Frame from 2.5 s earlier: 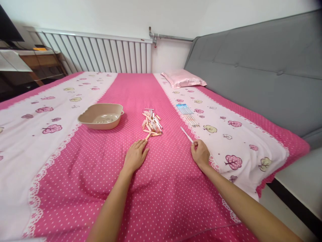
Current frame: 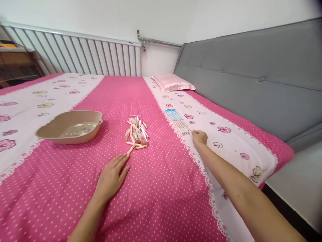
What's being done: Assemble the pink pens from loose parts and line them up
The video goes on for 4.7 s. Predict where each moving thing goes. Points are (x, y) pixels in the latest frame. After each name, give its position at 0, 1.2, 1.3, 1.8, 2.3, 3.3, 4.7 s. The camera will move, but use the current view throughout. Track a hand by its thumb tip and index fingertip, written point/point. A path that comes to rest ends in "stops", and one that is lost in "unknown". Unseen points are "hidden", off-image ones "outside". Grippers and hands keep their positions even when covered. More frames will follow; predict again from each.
right hand: (193, 131)/(193, 131) (191, 133)/(192, 133) (191, 133)/(191, 133) (197, 134)/(197, 133) (199, 142)/(203, 140) (197, 146)/(206, 144) (197, 146)/(206, 144)

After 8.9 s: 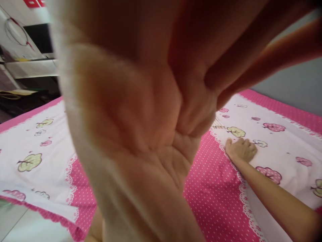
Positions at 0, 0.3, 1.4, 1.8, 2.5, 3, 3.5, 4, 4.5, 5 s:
right hand: (230, 139)/(238, 137) (230, 139)/(240, 140) (229, 138)/(238, 139) (229, 138)/(238, 139) (228, 138)/(238, 138) (228, 138)/(238, 139) (228, 138)/(238, 139) (228, 138)/(238, 139) (228, 138)/(237, 138) (221, 126)/(233, 121)

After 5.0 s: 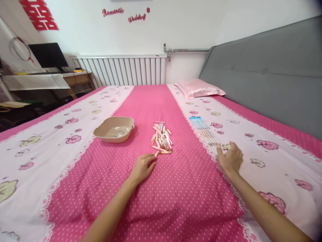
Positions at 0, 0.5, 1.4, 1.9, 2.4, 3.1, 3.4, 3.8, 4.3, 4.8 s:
translucent pink pen cap: hidden (160, 121) (167, 126) (161, 132) (169, 137) stops
white pen refill: hidden hidden hidden hidden hidden hidden (167, 131) (169, 128) (168, 124) (168, 124)
left hand: (155, 162)/(158, 159) (151, 129)/(151, 129) (157, 137)/(155, 140) (155, 138)/(156, 141) (154, 139)/(155, 139) (154, 134)/(153, 133) (161, 137)/(165, 134) (161, 137)/(164, 136) (161, 136)/(163, 138) (160, 135)/(159, 137)
right hand: (218, 146)/(230, 141) (170, 130)/(174, 125) (171, 129)/(169, 129) (166, 130)/(163, 131) (165, 130)/(164, 132) (166, 129)/(166, 131) (168, 130)/(166, 130) (168, 128)/(167, 128) (167, 124)/(167, 123) (167, 123)/(167, 122)

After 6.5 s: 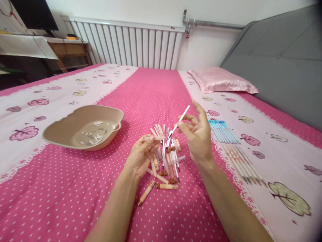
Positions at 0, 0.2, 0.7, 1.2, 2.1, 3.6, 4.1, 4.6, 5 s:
white pen refill: (179, 121) (180, 120) (184, 118) (177, 121) (158, 132) (154, 133) (163, 137) (172, 143) (172, 140)
translucent pink pen front barrel: (155, 138) (157, 138) (160, 139) (165, 136) (160, 143) (156, 145) (162, 148) (169, 150) (169, 150)
pale pink pen rear barrel: hidden hidden hidden hidden hidden (169, 131) (180, 121) stops
left hand: (154, 138)/(152, 136) (155, 140)/(151, 138) (158, 142)/(153, 142) (164, 142)/(158, 143) (162, 138)/(165, 136) (159, 137)/(160, 135) (168, 143)/(169, 143) (175, 151)/(175, 152) (174, 150)/(174, 152)
right hand: (181, 124)/(193, 100) (181, 122)/(194, 100) (184, 120)/(197, 100) (177, 124)/(187, 103) (174, 126)/(169, 111) (174, 134)/(170, 133) (180, 120)/(180, 117) (180, 118)/(181, 116) (178, 119)/(178, 117)

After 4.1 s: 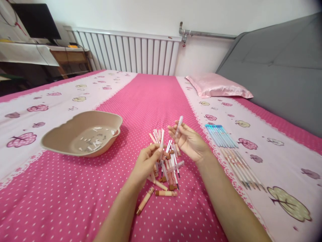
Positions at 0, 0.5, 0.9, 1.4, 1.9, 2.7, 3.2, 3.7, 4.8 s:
white pen refill: (162, 143) (171, 149) (171, 146) (166, 144) (164, 142) stops
translucent pink pen front barrel: (161, 154) (168, 156) (168, 155) (164, 154) stops
pale pink pen rear barrel: (179, 126) (180, 124) (178, 124) (169, 129) (167, 127) (166, 129) (165, 129) (166, 130) (164, 130)
left hand: (167, 148)/(168, 149) (174, 157)/(174, 158) (173, 155)/(173, 158) (168, 151)/(171, 152) (166, 149)/(169, 150) (166, 150)/(169, 155) (168, 151)/(170, 155) stops
right hand: (178, 126)/(178, 123) (178, 124)/(179, 122) (176, 125)/(176, 123) (167, 132)/(165, 130) (164, 138)/(159, 135) (164, 140)/(159, 136) (162, 141)/(163, 140) (165, 135)/(161, 134) (165, 137)/(160, 133)

